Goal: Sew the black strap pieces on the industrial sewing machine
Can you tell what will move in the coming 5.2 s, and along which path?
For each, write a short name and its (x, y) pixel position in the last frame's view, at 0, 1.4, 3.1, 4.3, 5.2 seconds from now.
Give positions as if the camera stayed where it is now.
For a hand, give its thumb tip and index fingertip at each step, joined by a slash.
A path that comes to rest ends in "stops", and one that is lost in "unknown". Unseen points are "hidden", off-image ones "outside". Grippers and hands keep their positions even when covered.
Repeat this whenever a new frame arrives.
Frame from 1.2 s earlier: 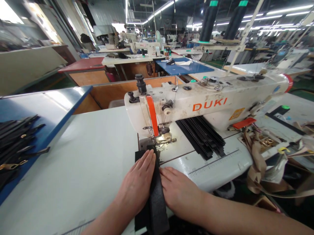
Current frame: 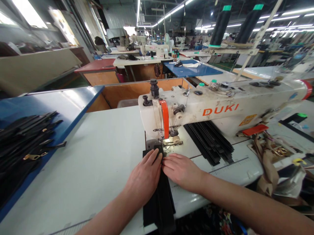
black zipper panel with gold pull: (153, 193) (154, 176) (154, 175) (151, 143) (130, 176)
black strap piece: (164, 195) (165, 177) (165, 175) (161, 151) (135, 161)
left hand: (159, 166)/(164, 159) (163, 224)/(173, 210) unknown
right hand: (164, 170)/(164, 171) (187, 205)/(176, 201) (181, 209)/(179, 207) (167, 152)/(168, 155) (170, 162)/(169, 166)

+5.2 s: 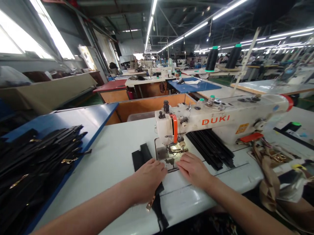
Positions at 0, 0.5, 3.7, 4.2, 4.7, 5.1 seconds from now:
black zipper panel with gold pull: (146, 175) (149, 193) hidden (152, 181) (148, 184) (151, 189)
black strap piece: (150, 163) (160, 188) hidden hidden hidden hidden
black strap piece: hidden hidden (229, 145) (197, 166) (156, 193) (154, 200)
left hand: (153, 188)/(165, 182) (141, 167)/(142, 164) unknown
right hand: (178, 164)/(178, 169) (175, 170)/(171, 171) (268, 153)/(263, 154) unknown

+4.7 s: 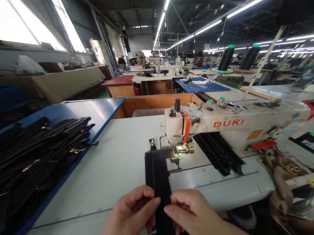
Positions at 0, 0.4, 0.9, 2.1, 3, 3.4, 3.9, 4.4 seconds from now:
black zipper panel with gold pull: (155, 183) (156, 188) (155, 188) (165, 193) (166, 190) (165, 191) (166, 193) (171, 184)
black strap piece: (162, 193) (159, 199) (157, 193) (171, 198) (172, 194) (172, 194) (174, 198) (179, 187)
right hand: (164, 205)/(170, 219) (159, 184)/(164, 198) (169, 223)/(163, 189) (175, 197)/(170, 186) (176, 198)/(170, 188) (175, 195)/(171, 186) (175, 176)/(174, 178) (178, 167)/(179, 170)

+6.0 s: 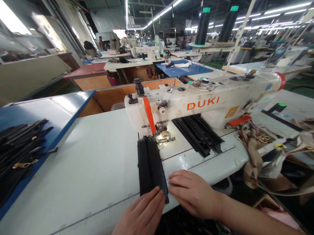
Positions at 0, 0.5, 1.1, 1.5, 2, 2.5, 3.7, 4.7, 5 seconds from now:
black zipper panel with gold pull: (147, 170) (147, 170) (148, 167) (148, 168) (148, 168) (149, 169) (148, 171) (145, 150) (143, 142)
black strap piece: (158, 169) (158, 169) (158, 167) (158, 167) (158, 167) (159, 168) (158, 169) (154, 151) (153, 144)
left hand: (153, 218)/(167, 204) (156, 218)/(167, 205) (155, 211)/(167, 200) unknown
right hand: (176, 196)/(168, 194) (177, 195)/(167, 192) (176, 193)/(168, 190) (177, 194)/(168, 190) (177, 198)/(169, 193) (177, 196)/(169, 194) (175, 204)/(168, 198) (165, 173)/(164, 174) (162, 159)/(162, 160)

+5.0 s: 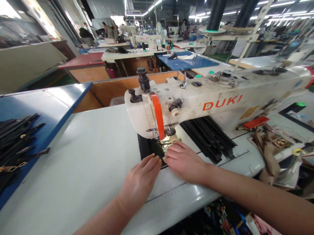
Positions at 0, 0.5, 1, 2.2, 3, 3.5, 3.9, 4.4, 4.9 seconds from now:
black zipper panel with gold pull: (147, 144) (145, 142) (129, 161) hidden hidden hidden hidden hidden hidden
black strap piece: (158, 147) (154, 146) (140, 158) hidden hidden hidden hidden hidden hidden
black zipper panel with gold pull: hidden hidden hidden hidden hidden (123, 191) (140, 188) (148, 189) (146, 187)
left hand: (158, 170)/(162, 163) (154, 149)/(157, 146) (140, 199)/(149, 187) (30, 178)/(31, 165) unknown
right hand: (167, 163)/(167, 165) (165, 153)/(165, 156) (157, 183)/(151, 180) unknown

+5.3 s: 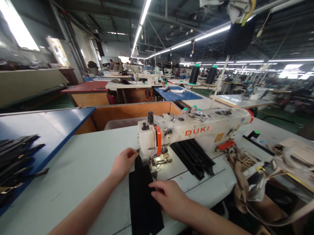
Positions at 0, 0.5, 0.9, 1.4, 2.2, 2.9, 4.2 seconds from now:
black zipper panel with gold pull: (144, 198) (144, 194) (146, 196) (151, 201) (148, 209) (141, 212) (143, 206)
black strap piece: hidden (202, 155) (207, 152) (204, 168) (136, 225) (145, 219) (149, 209)
left hand: (138, 153)/(136, 155) (136, 161)/(134, 157) (133, 174)/(132, 171) (141, 200)/(143, 185) (136, 206)/(150, 187) (140, 194)/(149, 179) (140, 192)/(150, 177)
right hand: (153, 195)/(147, 189) (209, 156)/(207, 155) (211, 151)/(207, 150) (228, 163)/(227, 172) (156, 180)/(152, 182) (147, 213)/(143, 191) (152, 223)/(144, 201)

